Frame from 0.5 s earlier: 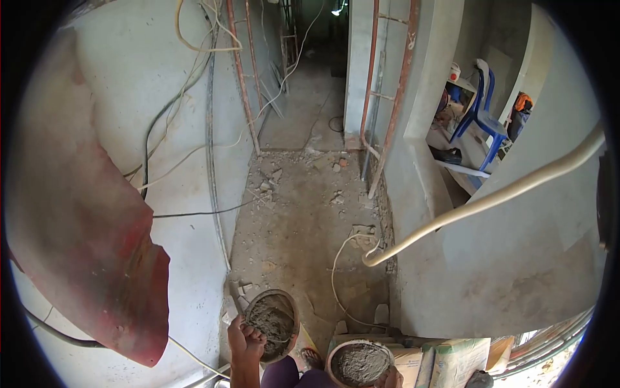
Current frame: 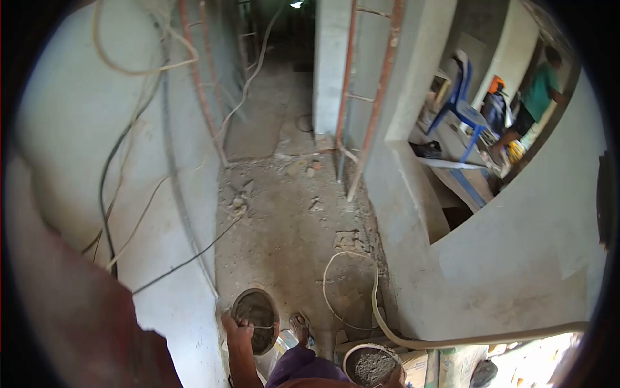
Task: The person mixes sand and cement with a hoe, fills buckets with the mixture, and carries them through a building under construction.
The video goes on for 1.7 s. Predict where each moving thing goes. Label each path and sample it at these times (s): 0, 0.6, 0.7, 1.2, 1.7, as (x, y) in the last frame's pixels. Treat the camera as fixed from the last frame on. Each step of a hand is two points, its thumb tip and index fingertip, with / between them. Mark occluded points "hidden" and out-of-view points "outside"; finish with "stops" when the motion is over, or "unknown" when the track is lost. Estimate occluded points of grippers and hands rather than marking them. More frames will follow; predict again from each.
bucket of dark mortar: (256, 320) (248, 255) (249, 243) (255, 172) (248, 148)
bucket of grey mortar: (372, 367) (365, 338) (359, 331) (330, 272) (318, 227)
left hand: (229, 308)/(232, 315) (215, 238)/(223, 247) (214, 223)/(231, 233) (235, 159)/(234, 162) (236, 142)/(234, 144)
right hand: (384, 358)/(386, 366) (386, 339)/(383, 347) (383, 324)/(380, 333) (363, 260)/(361, 267) (338, 227)/(334, 232)

